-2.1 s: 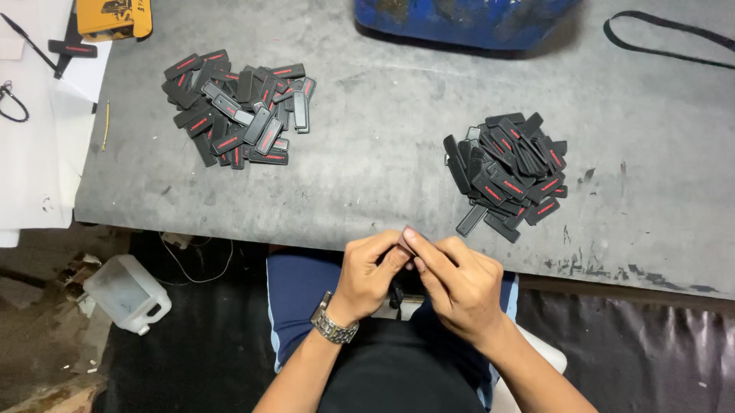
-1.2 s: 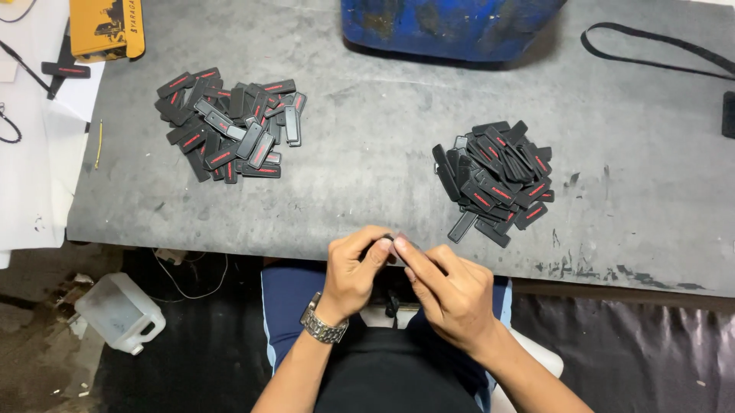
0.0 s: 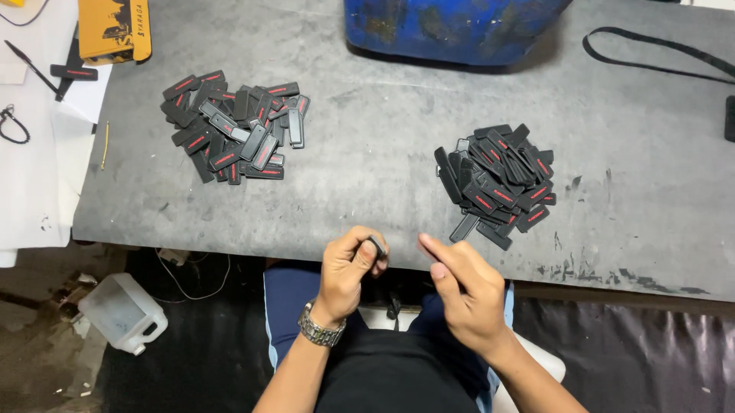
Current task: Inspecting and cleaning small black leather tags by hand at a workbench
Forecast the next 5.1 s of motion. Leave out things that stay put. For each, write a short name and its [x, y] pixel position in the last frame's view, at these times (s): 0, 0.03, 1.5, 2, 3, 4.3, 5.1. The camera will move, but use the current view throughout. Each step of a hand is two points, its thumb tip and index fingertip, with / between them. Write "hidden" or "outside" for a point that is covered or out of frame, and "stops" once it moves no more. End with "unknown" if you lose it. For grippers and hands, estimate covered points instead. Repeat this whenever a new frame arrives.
black leather tag with red lettering: [376, 245] [379, 247] [381, 239] [393, 245] [389, 269] stops
small reddish-brown sandpaper strip: [427, 249] [431, 246] [391, 277] [391, 271] [402, 246] [394, 252] [394, 246]
left hand: [372, 246]/[386, 254] [375, 247]/[388, 256] [375, 221]/[381, 250] [388, 235]/[404, 240] [395, 236]/[397, 260] [393, 235]/[394, 258] [393, 230]/[395, 254]
right hand: [437, 268]/[426, 239] [433, 267]/[426, 235] [390, 292]/[390, 263] [394, 290]/[382, 270] [411, 257]/[403, 238] [404, 266]/[394, 249] [403, 260]/[397, 242]

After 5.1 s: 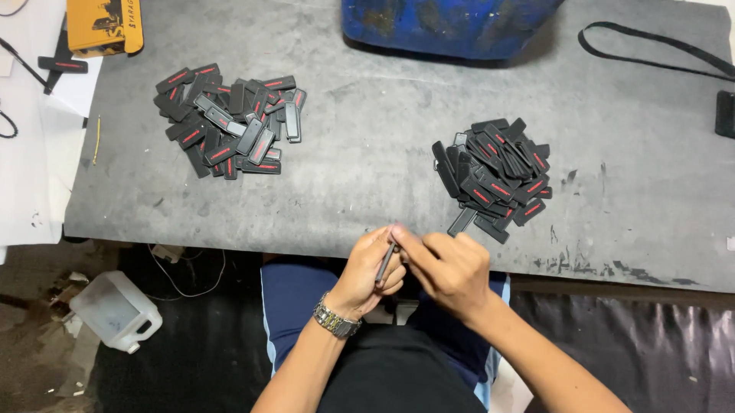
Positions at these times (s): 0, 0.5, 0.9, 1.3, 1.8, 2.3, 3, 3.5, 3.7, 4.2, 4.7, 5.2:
black leather tag with red lettering: [385, 262] [383, 262] [390, 251] [387, 266] [386, 270] [387, 261] [386, 263] [385, 246] [381, 242] [372, 242] [377, 239] [387, 266]
small reddish-brown sandpaper strip: [395, 240] [394, 241] [384, 278] [393, 251] [391, 256] [431, 190] [428, 204] [416, 227] [416, 222] [389, 245] [391, 263] [400, 235]
left hand: [393, 224]/[395, 248] [393, 223]/[398, 246] [394, 227]/[400, 249] [395, 229]/[398, 251] [395, 230]/[401, 255] [392, 228]/[397, 252] [387, 226]/[398, 245] [383, 221]/[393, 240] [377, 220]/[388, 237] [367, 222]/[378, 239] [371, 221]/[382, 238] [389, 227]/[395, 248]
right hand: [404, 254]/[398, 235] [401, 263]/[391, 247] [391, 284]/[378, 277] [404, 268]/[391, 251] [402, 270]/[389, 255] [439, 199]/[431, 180] [389, 230]/[429, 171] [377, 274]/[418, 191] [375, 271]/[418, 187] [395, 273]/[381, 246] [395, 292]/[376, 264] [413, 264]/[397, 234]

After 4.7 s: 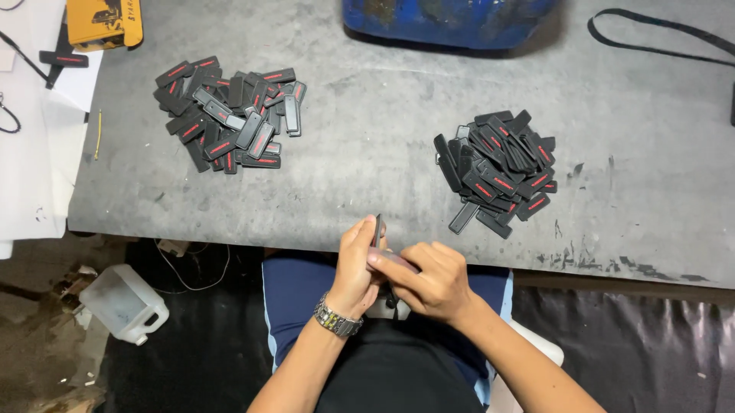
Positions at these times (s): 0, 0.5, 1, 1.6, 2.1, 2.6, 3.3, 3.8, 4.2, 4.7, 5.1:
black leather tag with red lettering: [377, 234] [386, 261] [393, 255] [399, 244] [401, 247] [397, 245] [373, 242] [384, 251] [388, 259] [387, 260] [406, 269]
small reddish-brown sandpaper strip: [389, 258] [399, 230] [434, 197] [406, 245] [405, 241] [403, 240] [391, 260] [393, 246] [395, 243] [407, 222] [436, 230]
left hand: [371, 215]/[382, 233] [389, 222]/[394, 243] [386, 224]/[400, 244] [401, 243]/[404, 243] [404, 246]/[410, 245] [407, 250]/[411, 253] [370, 226]/[380, 237] [381, 240]/[400, 257] [384, 244]/[402, 258] [387, 243]/[397, 266] [414, 264]/[415, 275]
right hand: [393, 288]/[374, 259] [411, 260]/[396, 229] [445, 210]/[430, 186] [423, 258]/[408, 236] [419, 259]/[407, 235] [419, 259]/[406, 234] [410, 275]/[396, 255] [406, 268]/[389, 244] [411, 264]/[390, 241] [421, 238]/[405, 217] [421, 241]/[427, 192]

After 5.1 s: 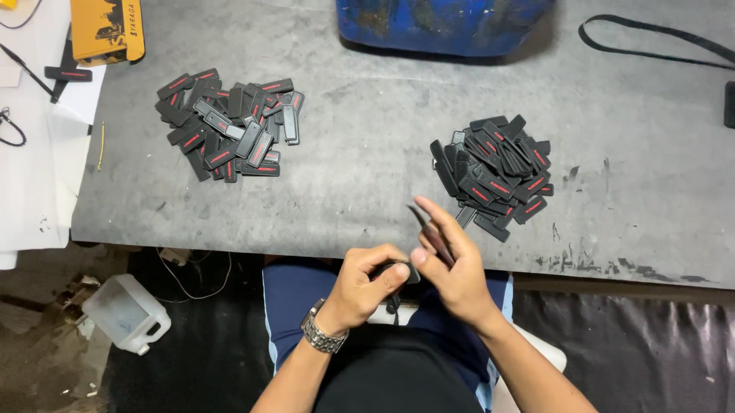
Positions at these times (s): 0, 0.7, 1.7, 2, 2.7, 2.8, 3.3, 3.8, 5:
black leather tag with red lettering: [402, 272] [379, 239] [375, 239] [373, 235] [374, 234] [375, 234] [374, 269] [373, 303] [267, 145]
small reddish-brown sandpaper strip: [431, 233] [425, 262] [424, 224] [382, 244] [381, 250] [376, 256] [416, 219] [396, 278] [466, 224]
left hand: [410, 266]/[411, 278] [373, 221]/[375, 262] [368, 221]/[377, 253] [367, 220]/[372, 249] [369, 221]/[368, 250] [370, 223]/[372, 252] [373, 243]/[370, 283] [384, 272]/[369, 311] [322, 192]/[329, 193]
right hand: [416, 244]/[421, 196] [412, 272]/[417, 237] [424, 232]/[418, 199] [388, 262]/[377, 241] [390, 275]/[376, 251] [389, 280]/[371, 253] [429, 231]/[410, 208] [413, 286]/[386, 266] [444, 225]/[455, 208]

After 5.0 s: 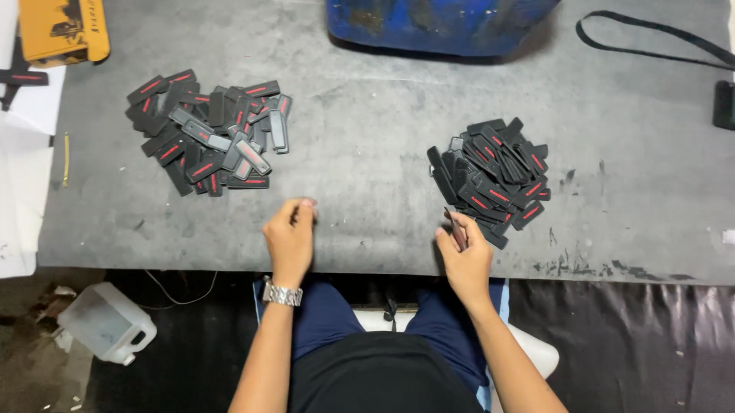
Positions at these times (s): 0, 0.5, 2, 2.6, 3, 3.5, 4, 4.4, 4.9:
small reddish-brown sandpaper strip: [457, 231] [466, 197] [392, 273] [380, 304] [388, 264] [387, 268] [387, 267] [377, 304] [377, 309]
black leather tag with red lettering: [474, 198] [490, 193] [389, 292] [389, 282] [380, 298] [379, 297] [381, 298] [385, 281] [387, 291]
left hand: [306, 206]/[314, 206] [408, 240]/[416, 244] [385, 244]/[395, 268] [385, 245]/[393, 269] [384, 243]/[388, 268] [382, 243]/[386, 269] [383, 243]/[386, 270] [384, 244]/[386, 269] [389, 252]/[376, 279]
right hand: [434, 232]/[445, 215] [457, 200]/[472, 188] [401, 296]/[388, 273] [390, 324]/[372, 304] [402, 287]/[392, 263] [402, 295]/[387, 267] [403, 291]/[389, 262] [393, 322]/[373, 301] [390, 344]/[367, 309]

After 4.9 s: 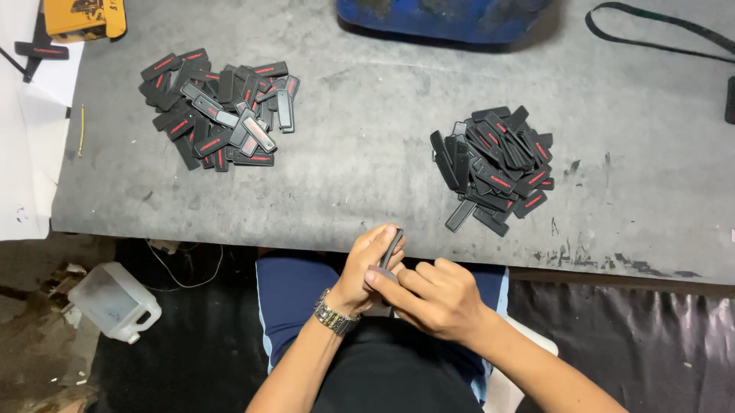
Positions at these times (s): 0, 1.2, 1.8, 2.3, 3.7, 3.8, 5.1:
small reddish-brown sandpaper strip: [380, 274] [394, 245] [394, 241] [402, 230] [413, 257] [411, 255] [399, 244]
black leather tag with red lettering: [390, 250] [386, 268] [386, 262] [388, 260] [397, 247] stops
left hand: [396, 226]/[382, 253] [394, 227]/[395, 252] [392, 225]/[394, 248] [395, 227]/[396, 251] [399, 250]/[404, 251] [403, 251]/[406, 254] [399, 243]/[404, 247]
right hand: [390, 308]/[371, 274] [414, 274]/[398, 243] [407, 260]/[397, 233] [418, 256]/[405, 224] [426, 270]/[413, 247] [424, 268]/[411, 246] [412, 258]/[399, 234]

